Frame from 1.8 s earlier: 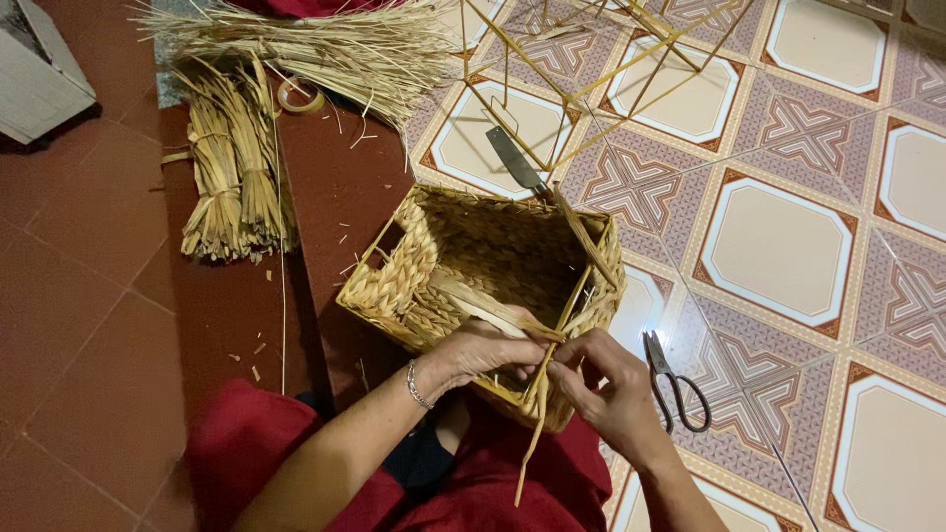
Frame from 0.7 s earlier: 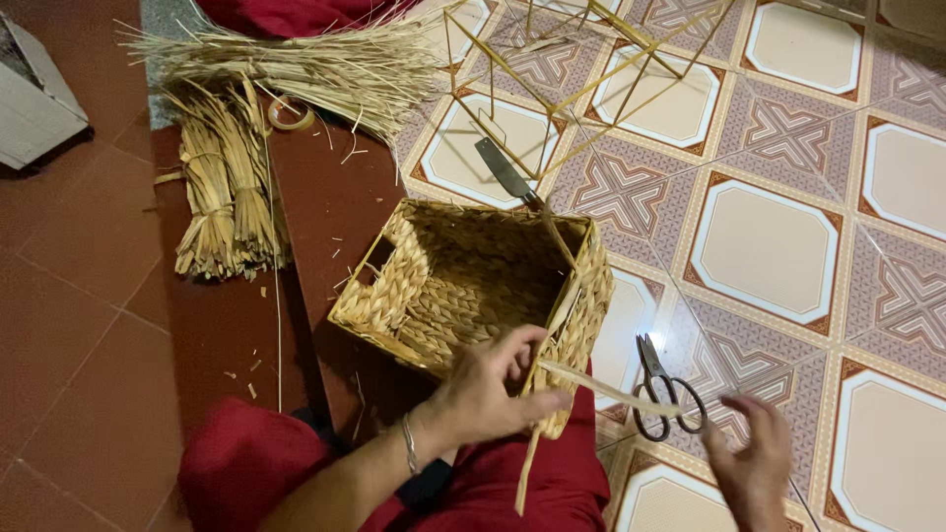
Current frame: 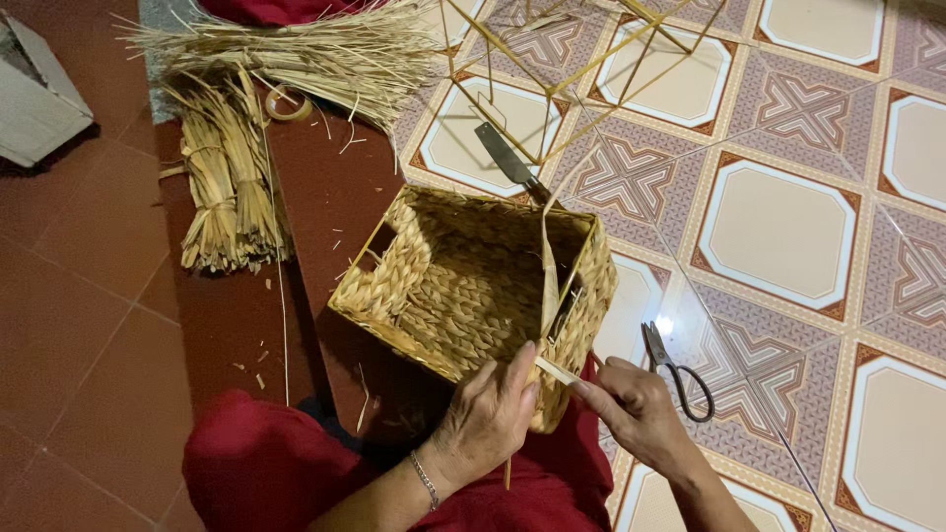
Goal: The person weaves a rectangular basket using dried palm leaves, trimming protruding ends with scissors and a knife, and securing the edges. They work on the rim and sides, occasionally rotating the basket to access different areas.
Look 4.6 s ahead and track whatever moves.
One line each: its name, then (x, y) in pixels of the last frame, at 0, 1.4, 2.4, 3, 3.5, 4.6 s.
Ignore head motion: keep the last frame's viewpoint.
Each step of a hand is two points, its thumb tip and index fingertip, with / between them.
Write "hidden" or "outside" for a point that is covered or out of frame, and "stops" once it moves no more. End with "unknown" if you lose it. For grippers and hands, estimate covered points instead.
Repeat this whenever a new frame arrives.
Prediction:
rectangular woven basket: (476, 296) (479, 294) (477, 301) (471, 308) (477, 312) (465, 312)
tan dried palm leaf strip: (550, 273) (605, 281) (689, 288) (529, 254) (522, 264) (576, 412)
wide pale palm leaf strip: (569, 378) (467, 497) stops
left hand: (531, 392)/(526, 355) (525, 394)/(538, 375) (537, 335)/(537, 337) (539, 355)/(534, 349) (500, 384)/(504, 370) (496, 393)/(494, 369)
right hand: (580, 390)/(604, 409) (595, 311)/(595, 312) (606, 315)/(603, 283) (520, 269)/(549, 212) (549, 365)/(549, 337) (621, 425)/(626, 459)

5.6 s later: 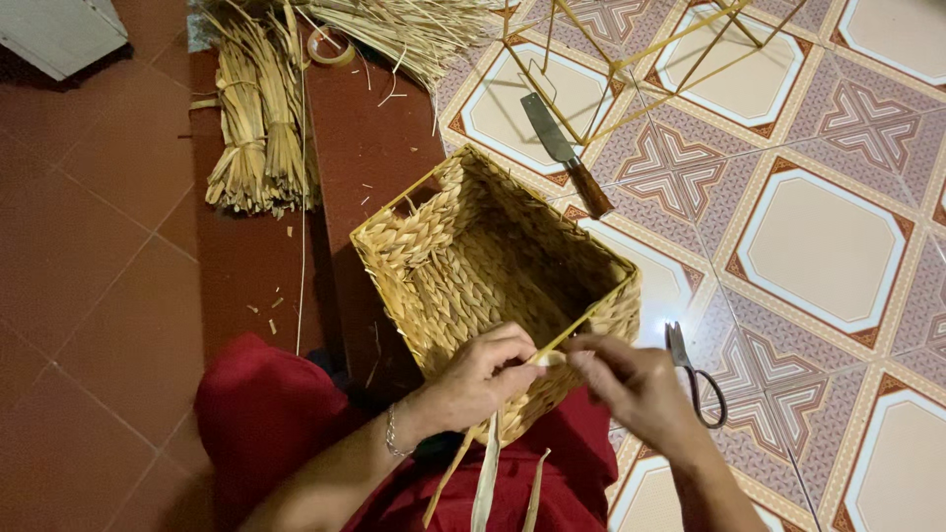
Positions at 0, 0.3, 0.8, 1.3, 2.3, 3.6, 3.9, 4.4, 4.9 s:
rectangular woven basket: (498, 288) (501, 290) (499, 292) (494, 293) (495, 296) (483, 298) (484, 301) (489, 304) (481, 315)
tan dried palm leaf strip: (553, 356) (566, 375) (622, 311) (552, 364) (608, 300) (615, 346) (578, 288) (564, 368) (551, 394)
left hand: (534, 375)/(534, 373) (535, 379)/(537, 362) (533, 389)/(523, 394) (536, 372)/(543, 369) (544, 372)/(551, 349) (525, 383)/(520, 376) (525, 379)/(530, 362) (551, 383)/(554, 389) (535, 381)/(535, 400)
right hand: (580, 363)/(571, 346) (568, 393)/(577, 385) (662, 330)/(627, 359) (606, 333)/(596, 356) (641, 311)/(620, 346) (656, 353)/(630, 385) (602, 280)/(572, 312) (593, 381)/(581, 368) (551, 418)/(566, 416)

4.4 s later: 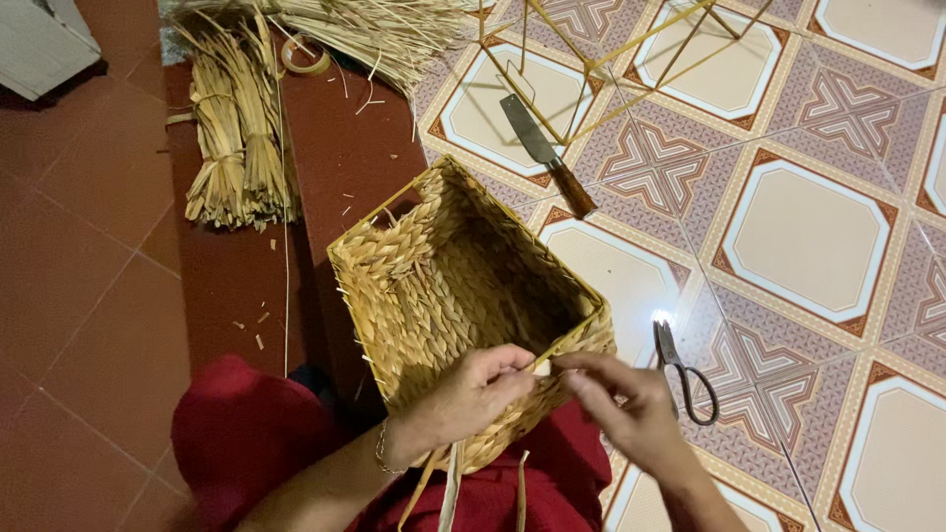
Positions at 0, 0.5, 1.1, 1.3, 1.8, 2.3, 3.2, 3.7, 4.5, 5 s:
tan dried palm leaf strip: (542, 366) (531, 393) (559, 313) (547, 315) (531, 363) (532, 376) (585, 360) (525, 278) (508, 284) (504, 316)
left hand: (530, 382)/(534, 387) (514, 381)/(515, 399) (517, 386)/(512, 367) (515, 389)/(515, 363) (521, 369)/(523, 370) (516, 378)/(525, 373) (520, 395)/(518, 378) (531, 347)/(525, 346) (498, 284)/(510, 246) (491, 304)/(510, 301)
right hand: (571, 378)/(560, 365) (532, 417)/(547, 414) (606, 306)/(584, 334) (565, 289)/(541, 322) (580, 377)/(572, 374) (537, 375)/(546, 373) (588, 362)/(612, 361) (592, 338)/(615, 302) (559, 366)/(585, 312) (560, 362)/(584, 311)

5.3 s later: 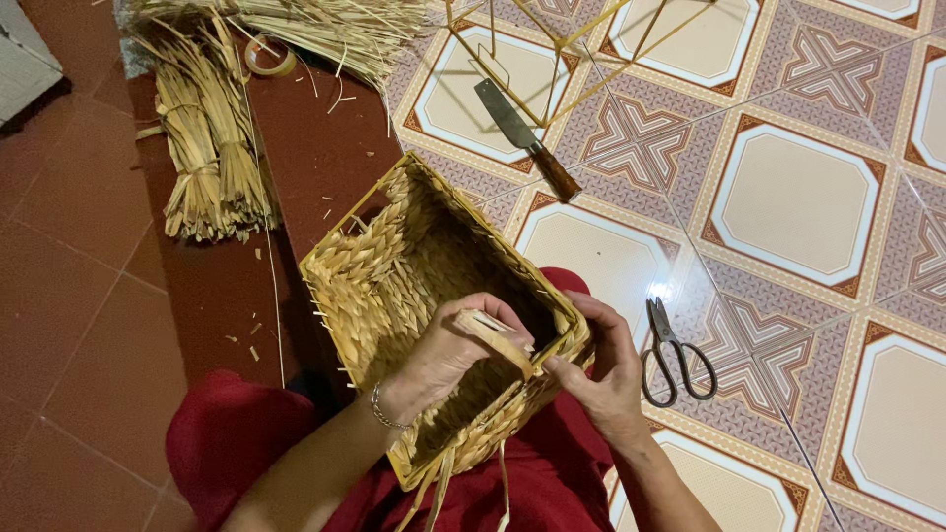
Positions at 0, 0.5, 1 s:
tan dried palm leaf strip: (485, 328) (497, 346) (497, 344)
left hand: (519, 342)/(518, 324) (541, 351)/(534, 339) (538, 354)/(541, 341)
right hand: (549, 361)/(576, 307) (553, 363)/(589, 324) (549, 368)/(571, 354)

